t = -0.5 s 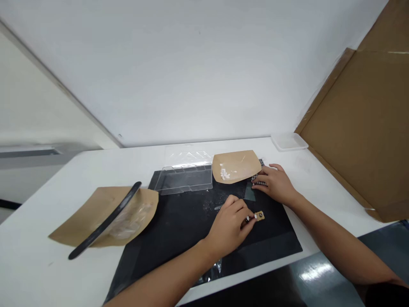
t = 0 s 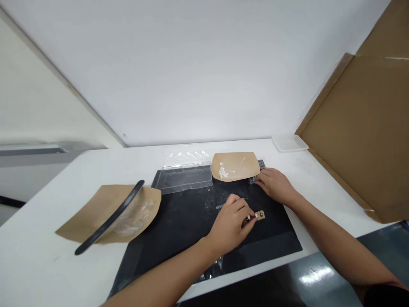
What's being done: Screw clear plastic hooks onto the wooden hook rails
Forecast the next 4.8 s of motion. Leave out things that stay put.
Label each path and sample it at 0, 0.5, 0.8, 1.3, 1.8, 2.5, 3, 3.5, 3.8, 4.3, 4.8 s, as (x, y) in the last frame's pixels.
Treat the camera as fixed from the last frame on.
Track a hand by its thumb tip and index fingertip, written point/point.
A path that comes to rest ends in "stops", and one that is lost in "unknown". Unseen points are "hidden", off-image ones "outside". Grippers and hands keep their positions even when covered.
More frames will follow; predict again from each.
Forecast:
left hand: (256, 217)/(255, 219) (259, 218)/(256, 209) (256, 221)/(258, 215) (262, 214)/(261, 216) stops
right hand: (255, 181)/(256, 183) (260, 181)/(260, 182) (266, 190)/(266, 192) (265, 202)/(269, 203) (267, 209)/(271, 210) (267, 209)/(268, 210) (267, 210)/(267, 211) (266, 213)/(266, 214) stops

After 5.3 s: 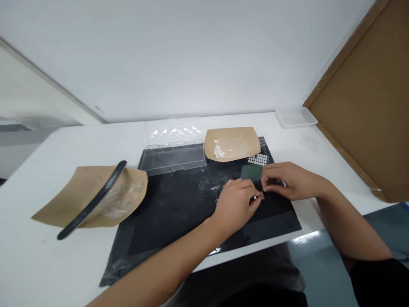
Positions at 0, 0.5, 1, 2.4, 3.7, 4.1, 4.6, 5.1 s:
left hand: (260, 196)/(260, 198) (259, 197)/(259, 199) (260, 196)/(259, 199) (260, 197)/(259, 199) (259, 197)/(259, 200) (258, 196)/(258, 200) (260, 201)/(255, 197) (264, 192)/(261, 185)
right hand: (268, 189)/(267, 191) (266, 193)/(265, 195) (267, 192)/(265, 193) (263, 197)/(262, 196) (264, 195)/(262, 197) (264, 194)/(262, 198) (265, 199)/(260, 197) (265, 171)/(266, 172)

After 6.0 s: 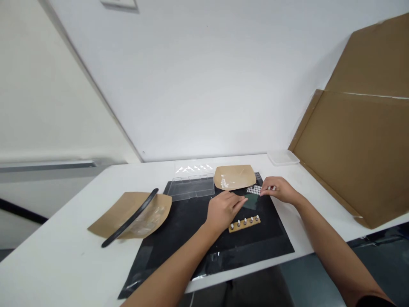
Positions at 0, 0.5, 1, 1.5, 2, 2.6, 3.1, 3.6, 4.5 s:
small metal peg with white top: (232, 226) (232, 226) (232, 226) (232, 226) (233, 225) (232, 225) (243, 190) (237, 195) (238, 193)
left hand: (245, 199)/(243, 202) (230, 196)/(240, 183) (223, 196)/(228, 176) (231, 226)/(236, 213) (232, 227)/(237, 224) (232, 226)/(234, 226) (244, 192)/(243, 192) (239, 195)/(234, 189) (239, 196)/(238, 196)
right hand: (260, 194)/(261, 195) (265, 183)/(258, 189) (266, 183)/(262, 178) (266, 183)/(264, 170) (265, 184)/(262, 175) (258, 191)/(256, 186) (241, 194)/(238, 179) (237, 202)/(235, 195) (243, 194)/(238, 193)

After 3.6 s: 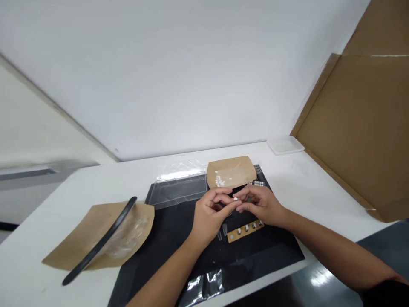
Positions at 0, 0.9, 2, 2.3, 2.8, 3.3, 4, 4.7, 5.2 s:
left hand: (239, 200)/(232, 192) (238, 201)/(238, 200) (235, 201)/(237, 202) (237, 201)/(239, 203) (236, 202)/(242, 200) (238, 206)/(241, 203) (237, 206)/(242, 202) (236, 206)/(239, 207) (237, 208)/(240, 209)
right hand: (236, 209)/(234, 199) (244, 198)/(237, 197) (241, 204)/(239, 200) (244, 203)/(237, 201) (243, 201)/(242, 208) (244, 202)/(246, 216) (245, 203)/(245, 207) (242, 204)/(245, 209) (243, 205)/(242, 210)

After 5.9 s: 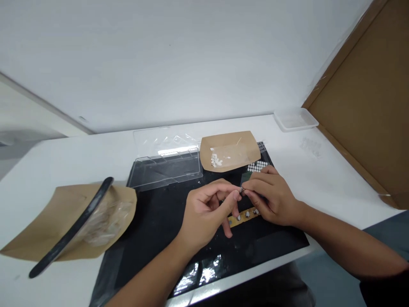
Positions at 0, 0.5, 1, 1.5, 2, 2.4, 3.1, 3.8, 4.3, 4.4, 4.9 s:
small metal peg with white top: (241, 191) (244, 199) (243, 199) (239, 197) (224, 224) (229, 223) (229, 223) hidden hidden hidden hidden
small metal peg with white top: (238, 217) (238, 217) (238, 217) (238, 217) (238, 217) (238, 217) (239, 217) (247, 212) (251, 216) (251, 217) (245, 216)
left hand: (239, 195)/(243, 193) (241, 201)/(244, 204) (241, 200)/(243, 203) (236, 199)/(238, 201) (217, 218)/(222, 221) (217, 226)/(223, 225) (228, 226)/(232, 227) (242, 217)/(250, 210) (249, 222)/(250, 219) (248, 223)/(248, 222) (242, 221)/(246, 221)
right hand: (246, 191)/(241, 194) (256, 191)/(245, 198) (254, 192)/(244, 197) (242, 197)/(237, 194) (246, 222)/(240, 208) (240, 227)/(236, 217) (242, 218)/(240, 219) (246, 217)/(249, 216) (250, 225)/(251, 218) (250, 226)/(250, 218) (246, 227)/(249, 218)

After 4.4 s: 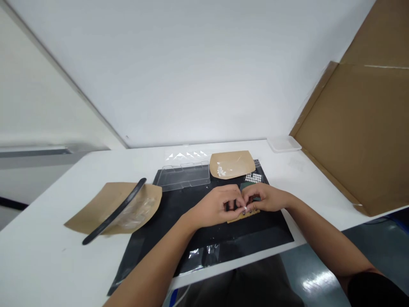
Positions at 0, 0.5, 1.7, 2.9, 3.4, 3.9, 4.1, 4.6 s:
small metal peg with white top: (245, 208) (241, 204) (241, 187) stops
left hand: (243, 210)/(243, 211) (239, 208)/(242, 207) (238, 191)/(243, 188) (235, 194)/(239, 193) stops
right hand: (244, 213)/(245, 211) (242, 210)/(244, 208) (246, 187)/(245, 190) (244, 189)/(244, 193) stops

